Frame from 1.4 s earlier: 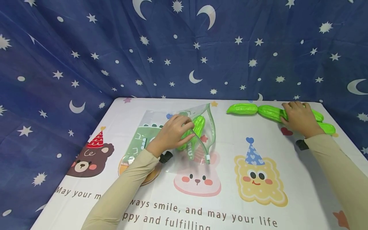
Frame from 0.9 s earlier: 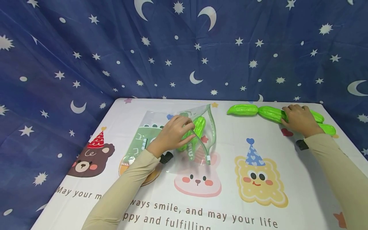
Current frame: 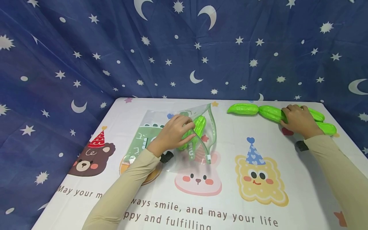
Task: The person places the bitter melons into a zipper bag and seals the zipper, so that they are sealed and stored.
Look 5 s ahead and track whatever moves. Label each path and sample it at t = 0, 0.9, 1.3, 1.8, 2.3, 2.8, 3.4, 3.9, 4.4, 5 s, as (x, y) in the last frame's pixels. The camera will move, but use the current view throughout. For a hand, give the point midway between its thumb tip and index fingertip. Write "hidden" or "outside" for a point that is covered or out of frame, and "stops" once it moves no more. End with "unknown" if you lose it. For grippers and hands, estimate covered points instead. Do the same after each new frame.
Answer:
green bitter melon: (275, 114) (276, 116) (275, 116) (276, 116) (276, 116) (279, 114) (277, 113) (273, 114) (264, 114) (246, 114)
right hand: (282, 116) (283, 118) (282, 119) (282, 119) (282, 119) (286, 117) (287, 116) (282, 116) (272, 113) (257, 116)

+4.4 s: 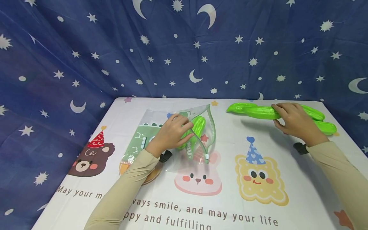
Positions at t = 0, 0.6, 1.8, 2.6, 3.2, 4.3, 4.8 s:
green bitter melon: (264, 113) (246, 114) (225, 126) (211, 134) (205, 140) (199, 136) (197, 136)
right hand: (272, 112) (256, 115) (235, 126) (219, 131) (212, 132) (210, 128) (217, 129)

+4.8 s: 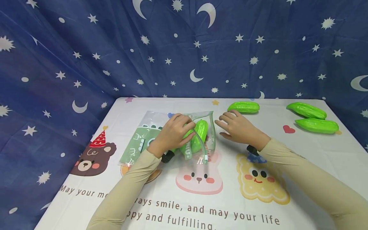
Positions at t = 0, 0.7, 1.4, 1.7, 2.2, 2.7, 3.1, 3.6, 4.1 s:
right hand: (217, 128) (236, 121) (247, 113) (249, 110) stops

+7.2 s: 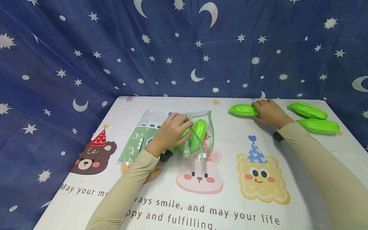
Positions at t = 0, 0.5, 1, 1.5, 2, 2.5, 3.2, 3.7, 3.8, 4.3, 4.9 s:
green bitter melon: (245, 111) (245, 112) (244, 113) (241, 114) (234, 120) (225, 130) (217, 132) (208, 133) (207, 132) (203, 132) (201, 132)
right hand: (253, 111) (253, 113) (253, 114) (250, 116) (244, 120) (235, 130) (225, 131) (216, 130) (214, 129) (210, 128) (207, 130)

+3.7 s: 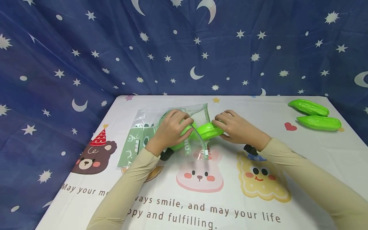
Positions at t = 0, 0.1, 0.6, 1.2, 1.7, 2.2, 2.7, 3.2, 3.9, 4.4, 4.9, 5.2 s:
green bitter melon: (208, 132) (206, 131) (203, 130) (200, 131) (199, 129) (194, 128) (191, 125) stops
right hand: (216, 128) (214, 128) (210, 126) (207, 128) (207, 125) (203, 121) (205, 118) (204, 120) (213, 121) (225, 118) (241, 115) (253, 113)

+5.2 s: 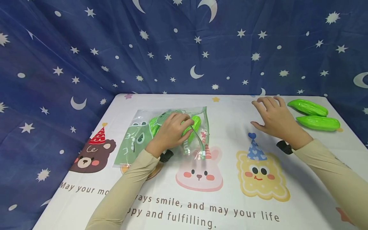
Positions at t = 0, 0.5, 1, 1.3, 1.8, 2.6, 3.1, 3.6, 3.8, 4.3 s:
right hand: (253, 113) (276, 108) (294, 109) (302, 111) (315, 118) (327, 125) (331, 127) (331, 127) (331, 127) (326, 126)

